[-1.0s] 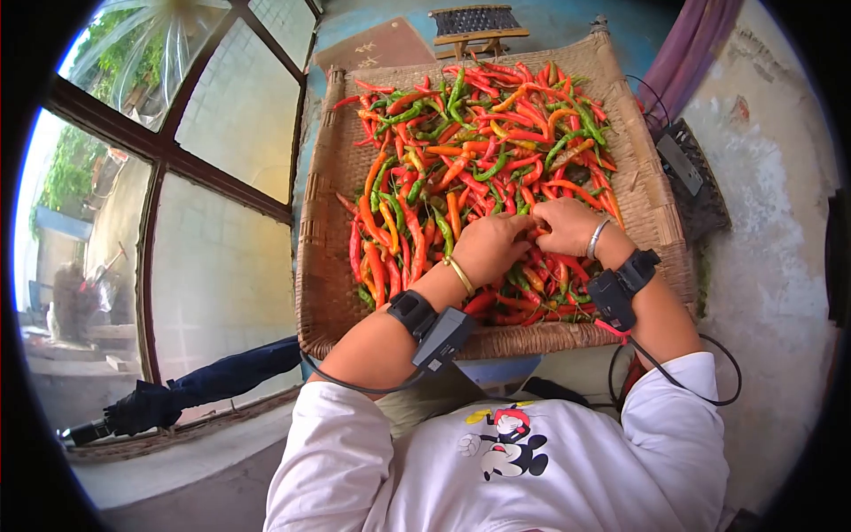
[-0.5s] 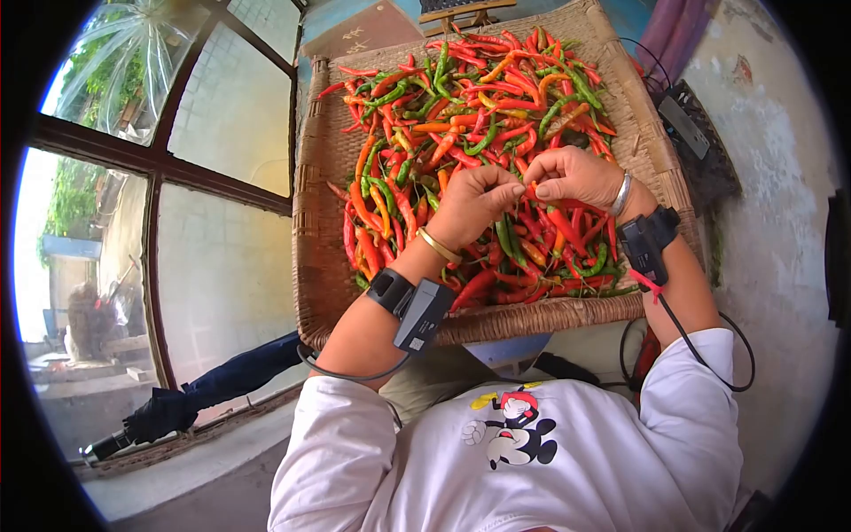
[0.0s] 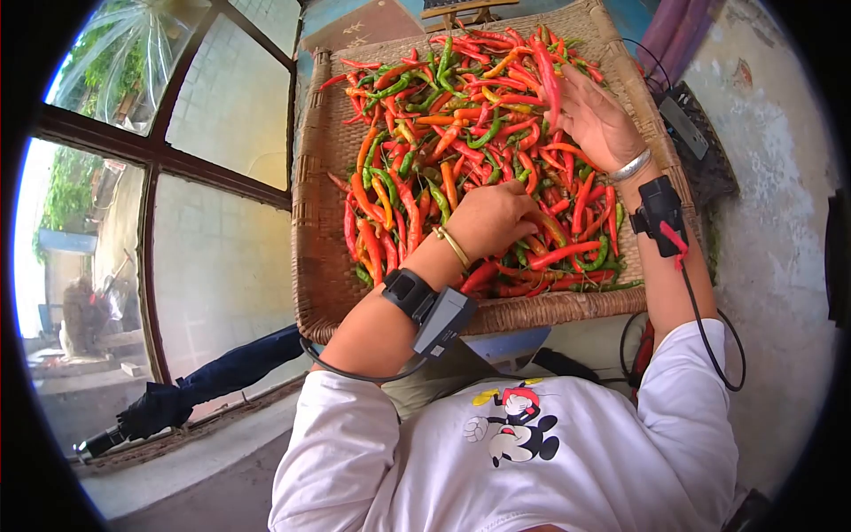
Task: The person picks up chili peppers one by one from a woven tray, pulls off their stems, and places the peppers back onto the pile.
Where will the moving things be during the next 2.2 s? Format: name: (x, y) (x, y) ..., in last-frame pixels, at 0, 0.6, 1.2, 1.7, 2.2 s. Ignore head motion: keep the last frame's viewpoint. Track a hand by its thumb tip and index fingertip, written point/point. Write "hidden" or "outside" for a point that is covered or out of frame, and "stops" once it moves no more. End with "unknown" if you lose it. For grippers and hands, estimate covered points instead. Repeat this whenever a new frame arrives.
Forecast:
orange-yellow chili pepper: (548, 225) (540, 194) (529, 163) (538, 158) hidden
left hand: (531, 221)/(531, 209) (516, 196)/(515, 185) (513, 167)/(512, 167) (538, 198)/(537, 195) (529, 196)/(521, 187)
right hand: (576, 87)/(552, 75) (529, 182)/(528, 186) (535, 166)/(538, 178) (538, 145)/(540, 164) (569, 111)/(552, 110)

